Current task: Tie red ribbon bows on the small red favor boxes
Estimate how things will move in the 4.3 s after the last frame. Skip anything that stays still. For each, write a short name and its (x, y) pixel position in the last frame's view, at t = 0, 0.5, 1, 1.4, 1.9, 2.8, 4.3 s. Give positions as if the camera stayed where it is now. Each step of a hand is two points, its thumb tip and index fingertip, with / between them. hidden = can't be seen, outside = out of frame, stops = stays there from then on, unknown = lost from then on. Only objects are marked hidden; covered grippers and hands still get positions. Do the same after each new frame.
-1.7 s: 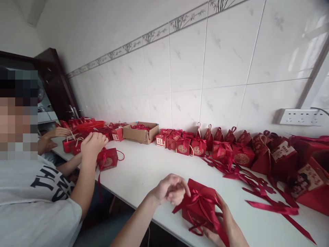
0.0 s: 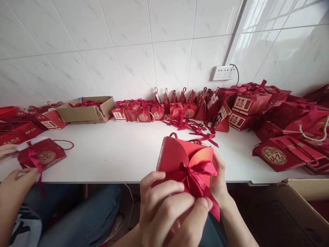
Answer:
red favor box with petal top and round gold emblem: (185, 172) (186, 173) (186, 171) (204, 159) (205, 161) (202, 161) (208, 179)
left hand: (192, 197)/(207, 202) (194, 207)/(206, 203) (158, 166)/(159, 167) (188, 171)/(186, 150) (195, 174)/(193, 151) (160, 147)/(169, 147) (209, 205)/(223, 214)
right hand: (189, 180)/(215, 149) (187, 186)/(216, 150) (188, 188)/(213, 151) (225, 168)/(193, 156) (221, 166)/(188, 155) (202, 183)/(225, 149) (208, 188)/(243, 163)

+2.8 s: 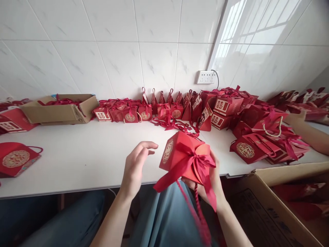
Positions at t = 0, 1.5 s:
red favor box with petal top and round gold emblem: (186, 159) (190, 176)
left hand: (145, 147)/(155, 147) (189, 200)/(201, 206)
right hand: (185, 181)/(206, 147) (191, 185)/(219, 158)

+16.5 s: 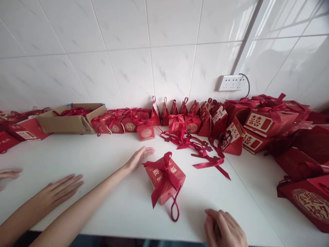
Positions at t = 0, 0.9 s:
red favor box with gold characters and bow: (166, 178) (170, 194)
left hand: (146, 146)/(155, 150) (151, 193)/(147, 207)
right hand: (209, 214)/(205, 214) (186, 206)/(198, 227)

